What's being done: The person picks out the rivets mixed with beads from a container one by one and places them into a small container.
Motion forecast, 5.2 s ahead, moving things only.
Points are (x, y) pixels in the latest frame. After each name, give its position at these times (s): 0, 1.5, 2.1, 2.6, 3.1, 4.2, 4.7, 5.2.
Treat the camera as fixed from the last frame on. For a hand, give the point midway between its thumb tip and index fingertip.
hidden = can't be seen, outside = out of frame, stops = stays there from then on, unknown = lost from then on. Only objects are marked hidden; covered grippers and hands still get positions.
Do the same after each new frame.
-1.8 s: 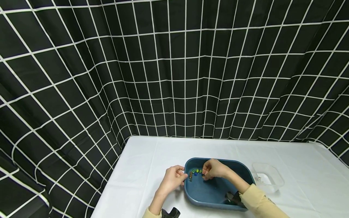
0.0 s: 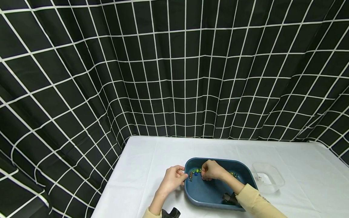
small metal rivet: (202, 177) (207, 175) (215, 171) (219, 170) (227, 169) (242, 168) (249, 168) (255, 168)
right hand: (206, 178) (211, 175) (219, 172) (224, 171) (231, 169) (246, 169) (252, 168) (259, 167)

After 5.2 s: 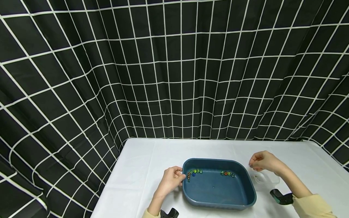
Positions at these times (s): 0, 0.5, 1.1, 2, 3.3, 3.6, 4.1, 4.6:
small metal rivet: (251, 167) (254, 168) (257, 170) (258, 170) hidden hidden hidden hidden
right hand: (254, 166) (258, 168) (261, 169) (262, 168) (253, 165) (247, 164) (239, 163) (232, 164)

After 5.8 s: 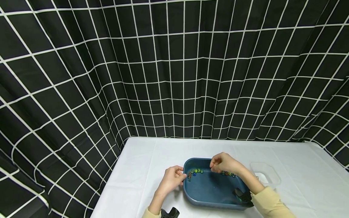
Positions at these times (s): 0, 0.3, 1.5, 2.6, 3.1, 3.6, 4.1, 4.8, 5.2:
right hand: (215, 169) (212, 171) (201, 175) (195, 180) stops

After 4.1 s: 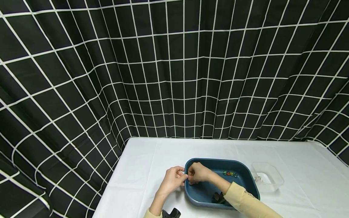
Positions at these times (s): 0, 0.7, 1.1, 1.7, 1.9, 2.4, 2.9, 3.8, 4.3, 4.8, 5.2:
small metal rivet: (190, 180) (190, 179) (190, 179) (192, 178) (193, 178) (198, 176) (203, 175) (213, 173) (221, 173) (226, 172) (231, 171)
right hand: (194, 182) (194, 181) (194, 181) (196, 179) (197, 178) (202, 177) (207, 175) (218, 173) (224, 173) (230, 172) (234, 171)

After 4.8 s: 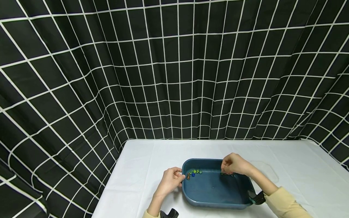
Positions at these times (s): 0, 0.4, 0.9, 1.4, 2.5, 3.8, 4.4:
small metal rivet: (222, 171) (227, 170) (234, 169) (240, 170) (251, 172) (259, 173) (261, 174)
right hand: (226, 171) (230, 170) (237, 169) (244, 169) (255, 171) (263, 172) (265, 173)

